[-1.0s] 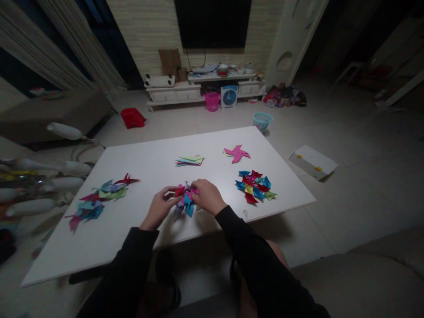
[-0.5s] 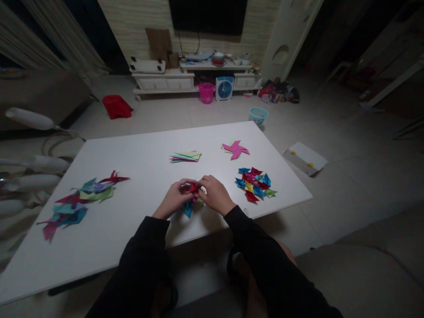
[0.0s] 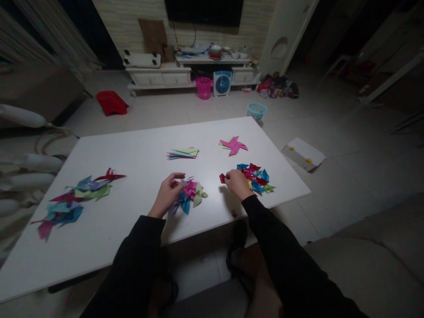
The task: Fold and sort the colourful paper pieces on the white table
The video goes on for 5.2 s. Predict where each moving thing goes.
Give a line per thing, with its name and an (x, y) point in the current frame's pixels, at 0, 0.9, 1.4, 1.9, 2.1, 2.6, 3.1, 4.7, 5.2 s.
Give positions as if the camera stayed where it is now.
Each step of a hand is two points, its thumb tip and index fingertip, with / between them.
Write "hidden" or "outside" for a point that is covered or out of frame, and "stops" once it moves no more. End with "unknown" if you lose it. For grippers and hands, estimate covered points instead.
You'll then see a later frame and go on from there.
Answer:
red paper crane: (223, 178) hidden hidden hidden (231, 182) stops
blue paper crane: (72, 215) (72, 215) (72, 215) (59, 209) (104, 182) (177, 184) (185, 183) (261, 177) (261, 177)
left hand: (187, 183)/(186, 177) (106, 211)/(98, 210) unknown
right hand: (224, 177)/(225, 181) (223, 180)/(227, 181) (214, 177)/(219, 179) (203, 183)/(206, 183) (197, 186)/(199, 187) (184, 183)/(183, 183) (186, 185)/(188, 185) (212, 173)/(215, 174) (201, 179)/(203, 181)

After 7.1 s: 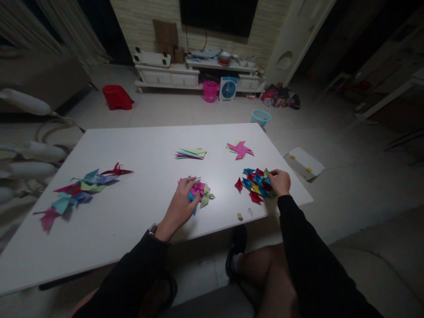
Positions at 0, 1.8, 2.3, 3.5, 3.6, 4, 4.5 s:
lavender paper crane: (80, 199) hidden (182, 183) (200, 179) (210, 176) (245, 176) (233, 183)
left hand: (199, 193)/(202, 184) (111, 195)/(110, 192) (178, 203)/(186, 195) (190, 207)/(202, 198) (190, 206)/(201, 197) (191, 206)/(200, 200) (192, 206)/(199, 201)
right hand: (269, 174)/(269, 174) (198, 181)/(198, 182) (188, 184)/(188, 185) (205, 180)/(205, 182) (213, 176)/(214, 178) (246, 177)/(247, 177) (237, 181)/(237, 181)

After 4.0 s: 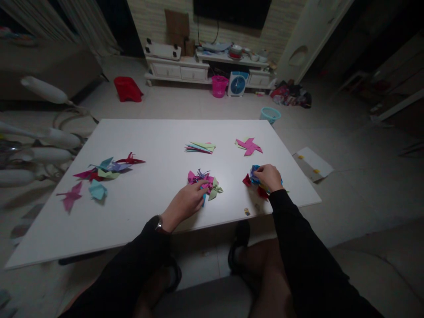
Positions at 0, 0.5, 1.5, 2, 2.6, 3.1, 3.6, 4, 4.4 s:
lavender paper crane: (255, 171) (242, 178) (254, 180) stops
light green paper crane: (108, 174) (108, 174) (108, 174) (108, 174) (108, 174) (101, 180) (103, 179) (103, 179) (113, 178)
left hand: (202, 197)/(210, 192) (203, 197)/(209, 193) (201, 196)/(208, 193) (161, 182)/(162, 174) (129, 180)/(121, 174) (124, 183)/(117, 178) (121, 184)/(115, 180) (119, 184)/(114, 182) (125, 183)/(123, 182)
right hand: (256, 172)/(256, 173) (245, 176)/(246, 176) (257, 166)/(258, 167) (223, 167)/(224, 169) (219, 170)/(221, 173) (221, 171)/(222, 174) (218, 172)/(219, 175) (218, 172)/(219, 175) (215, 175)/(216, 178)

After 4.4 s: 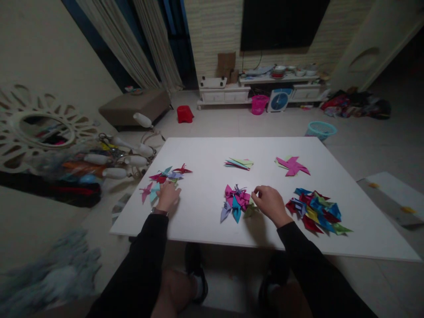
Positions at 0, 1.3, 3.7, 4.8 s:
light green paper crane: (171, 182) (276, 188) hidden hidden
red paper crane: (160, 179) (160, 179) (172, 181) (234, 189)
left hand: (178, 188)/(177, 187) (239, 206)/(247, 199) (175, 185)/(174, 186) (230, 194)/(234, 194)
right hand: (253, 192)/(254, 196) (280, 191)/(280, 193) (250, 193)/(251, 196) (238, 192)/(235, 191)

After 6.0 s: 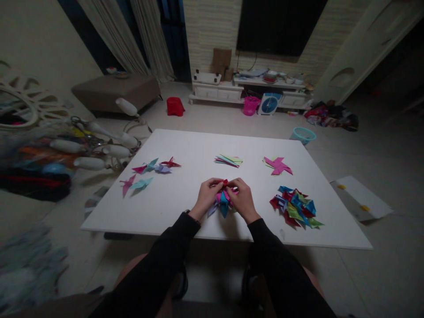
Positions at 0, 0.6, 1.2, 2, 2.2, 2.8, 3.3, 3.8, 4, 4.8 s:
left hand: (225, 183)/(225, 182) (226, 186)/(226, 185) (227, 187)/(226, 187) (228, 188)/(228, 187) (228, 189)/(228, 188) (227, 188)/(227, 187) (226, 189)/(226, 189) (227, 188)/(227, 188) (228, 190)/(227, 190) (230, 190)/(226, 187)

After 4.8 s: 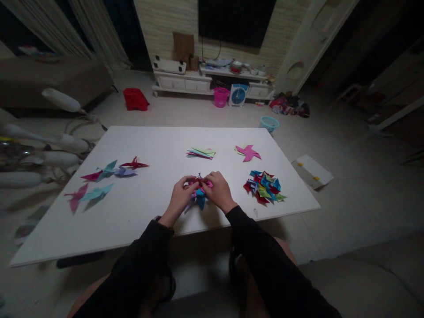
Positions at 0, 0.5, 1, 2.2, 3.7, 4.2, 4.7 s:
red paper crane: (200, 181) (252, 174) (248, 176) hidden hidden hidden hidden
magenta paper crane: (92, 177) (92, 177) (92, 177) (92, 177) (285, 177) hidden hidden
left hand: (200, 182)/(197, 179) (192, 178)/(191, 177) (184, 183)/(186, 180) (138, 181)/(125, 193) (159, 182)/(147, 194) (166, 180)/(155, 191) (159, 182)/(149, 191)
right hand: (203, 182)/(202, 185) (256, 173)/(255, 174) (250, 172)/(250, 171) (112, 186)/(108, 182) (283, 173)/(285, 175) unknown

